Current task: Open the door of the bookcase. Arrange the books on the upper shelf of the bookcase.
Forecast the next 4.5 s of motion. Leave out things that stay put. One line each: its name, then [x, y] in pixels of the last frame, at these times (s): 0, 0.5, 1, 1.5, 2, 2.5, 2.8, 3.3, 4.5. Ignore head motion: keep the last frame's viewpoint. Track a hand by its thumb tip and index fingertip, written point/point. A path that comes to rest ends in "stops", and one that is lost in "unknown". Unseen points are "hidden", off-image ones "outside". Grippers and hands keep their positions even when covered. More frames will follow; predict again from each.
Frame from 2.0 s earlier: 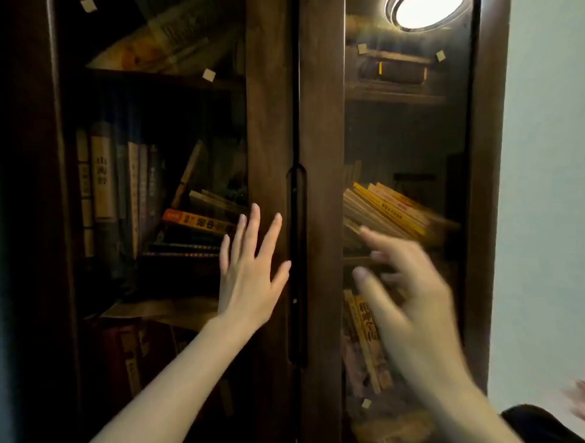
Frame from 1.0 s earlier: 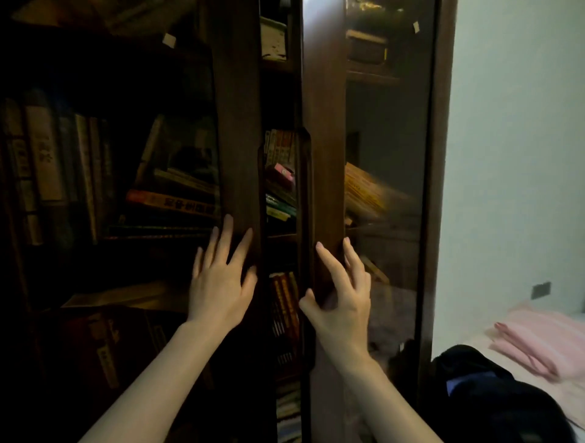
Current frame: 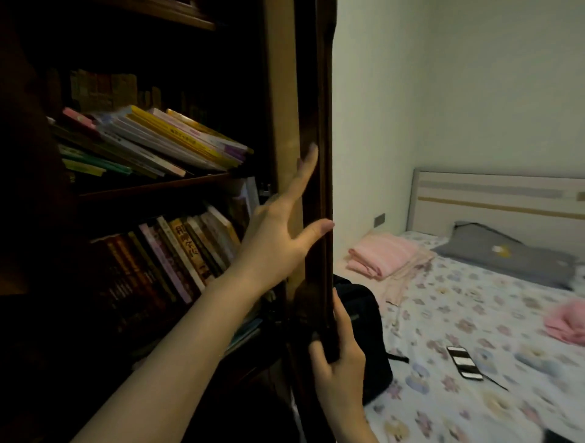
dark wooden glass-panel bookcase door: [311, 192] [343, 183] [339, 194] [339, 194] hidden hidden hidden hidden hidden
dark wooden glass-panel bookcase door: [23, 201] [23, 201] [23, 201] outside outside outside outside hidden hidden
left hand: [333, 220]/[312, 141] [369, 257]/[386, 221] [204, 264]/[210, 247] [102, 265]/[50, 211] [98, 262]/[46, 205] [58, 330]/outside outside unknown
right hand: [313, 335]/[330, 285] [384, 307]/[400, 265] [212, 326]/[216, 294] [98, 307]/[114, 264] [100, 336]/[97, 285] [61, 412]/[34, 386] outside unknown

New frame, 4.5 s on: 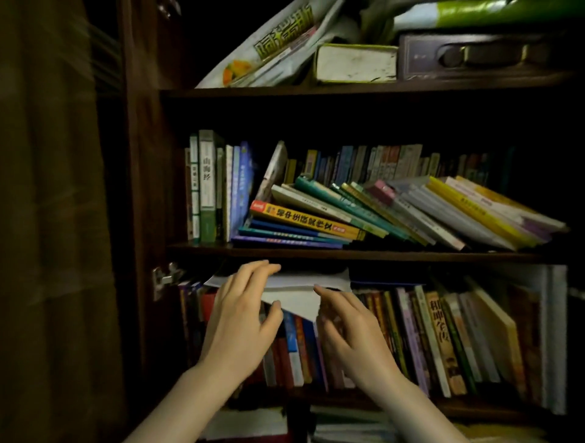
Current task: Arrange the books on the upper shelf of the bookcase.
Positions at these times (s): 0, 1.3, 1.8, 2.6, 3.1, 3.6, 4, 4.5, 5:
white book with a group of people on the cover: [271, 175] [271, 175] [271, 175] [266, 177] [262, 181] [252, 179] [243, 179] stops
bunch of thin blue, teal and purple books: [291, 237] [278, 233] [278, 232] [278, 233] [278, 231] [277, 227] [280, 232] [291, 239] [291, 239]
bunch of books with thick orange and teal spines: [329, 212] [326, 215] [323, 217] [325, 216] [325, 217] [326, 213] [324, 213] [323, 213] [334, 200]
left hand: [279, 298]/[282, 262] [274, 238]/[270, 189] [264, 239]/[262, 195] [260, 173]/[269, 155] [259, 185]/[260, 165] [249, 185]/[251, 179] [244, 189]/[255, 190] [252, 202]/[264, 190] [258, 202]/[262, 185]
right hand: [322, 312]/[311, 279] [283, 241]/[291, 199] [285, 240]/[292, 207] [283, 243]/[290, 211] [284, 242]/[291, 210] [287, 235]/[296, 209] [282, 241]/[293, 211] [270, 214]/[276, 178] [294, 192]/[298, 165]

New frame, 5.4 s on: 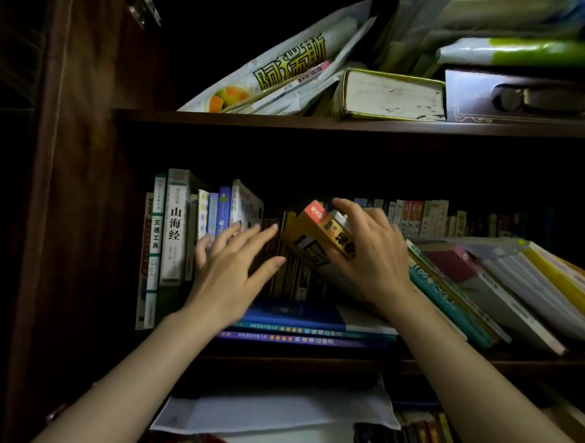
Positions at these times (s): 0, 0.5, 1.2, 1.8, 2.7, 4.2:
bunch of books with thick orange and teal spines: [370, 260] [377, 263] [397, 266] [435, 258] [443, 260] [440, 261]
bunch of white, yellow and pink books: [516, 288] [516, 288] outside outside outside [569, 253]
left hand: [279, 258]/[278, 219] [345, 224]/[314, 190] [424, 260]/[346, 185] [487, 247]/[426, 165] [537, 257]/[443, 184] [502, 256]/[458, 173]
right hand: [327, 245]/[339, 199] [343, 250]/[348, 199] [470, 258]/[482, 213] [509, 227]/[562, 168] [556, 267]/outside [569, 274]/outside

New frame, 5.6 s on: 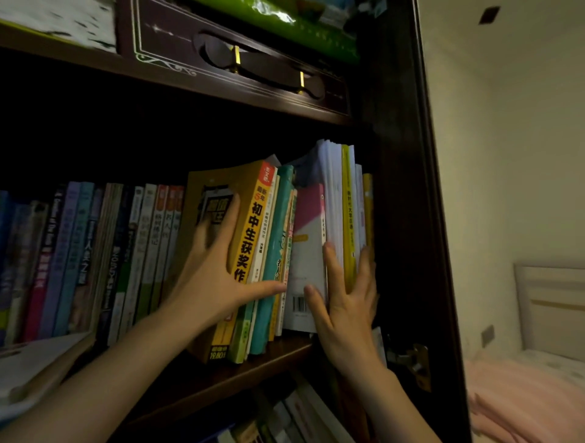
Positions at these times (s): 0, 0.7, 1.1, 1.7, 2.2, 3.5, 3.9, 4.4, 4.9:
white book with a group of people on the cover: [41, 365] [41, 365] [41, 365] outside outside outside outside outside hidden
bunch of books with thick orange and teal spines: [247, 260] [208, 263] [170, 274] stops
left hand: [286, 287]/[231, 190] [187, 283]/[176, 215] outside outside outside outside outside outside unknown
right hand: [306, 287]/[331, 242] [204, 328]/[223, 256] outside outside outside outside outside/[3, 243] outside outside

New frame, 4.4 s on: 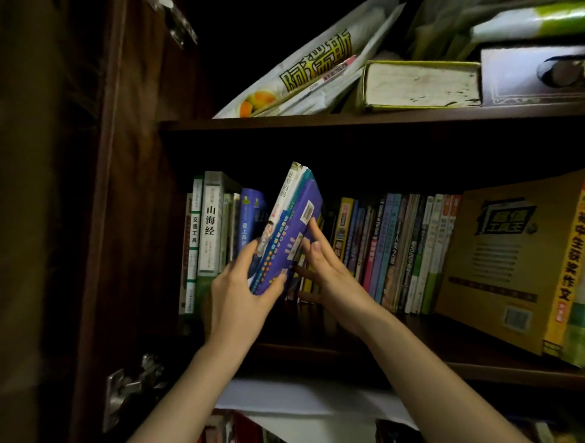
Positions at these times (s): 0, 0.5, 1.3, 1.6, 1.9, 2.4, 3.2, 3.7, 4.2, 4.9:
white book with a group of people on the cover: [277, 215] [251, 242] [278, 257] [278, 257] [302, 259] [359, 258] [426, 261] [481, 263] [494, 252] [464, 269]
bunch of thin blue, teal and purple books: [292, 230] [269, 251] [290, 254] [288, 254] [313, 260] [380, 260] [459, 261] [541, 269] [558, 270] [545, 264]
bunch of books with thick orange and teal spines: [521, 265] [521, 265] [521, 265] [521, 265] [521, 265] [521, 265] [521, 265] outside outside outside
left hand: [287, 272]/[260, 237] [268, 281]/[255, 249] [277, 274]/[273, 249] [268, 269]/[280, 251] [287, 271]/[299, 252] [373, 312]/[358, 254] [454, 322]/[434, 259] [524, 339]/[493, 258] [539, 347]/[509, 246] [461, 312]/[441, 253]
right hand: [309, 242]/[311, 214] [274, 246]/[282, 214] [282, 289]/[296, 222] [278, 262]/[296, 221] [298, 255]/[327, 218] [359, 255]/[382, 216] [434, 259]/[460, 214] [534, 268]/[560, 224] [540, 302]/[573, 241] [513, 296]/[535, 244]

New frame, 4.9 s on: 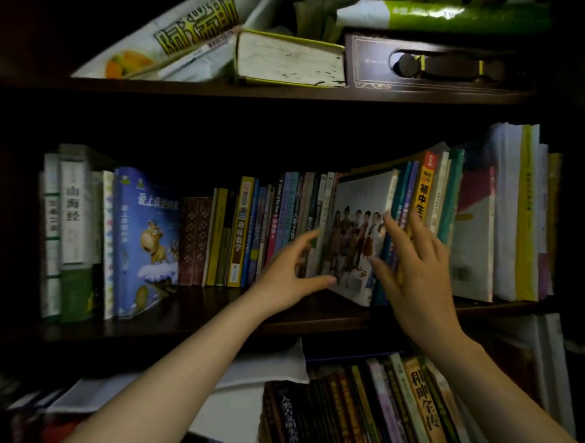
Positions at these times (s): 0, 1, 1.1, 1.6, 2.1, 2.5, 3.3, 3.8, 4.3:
bunch of small blue books with cartoon cover: [142, 242] [149, 240] [158, 241] [161, 242] [159, 243] [154, 241] stops
left hand: [336, 276]/[323, 225] [130, 284]/[119, 242] [138, 286]/[130, 240] [146, 275]/[122, 240] [102, 267]/[66, 221] [95, 265]/[62, 218] [104, 262]/[77, 223] [329, 254]/[321, 217] [387, 263]/[362, 220]
right hand: [371, 257]/[386, 211] [118, 256]/[155, 207] [116, 254]/[156, 206] [128, 249]/[163, 210] [125, 264]/[166, 221] [121, 264]/[163, 222] [176, 263]/[196, 207] [363, 260]/[379, 227] [416, 272]/[424, 239]

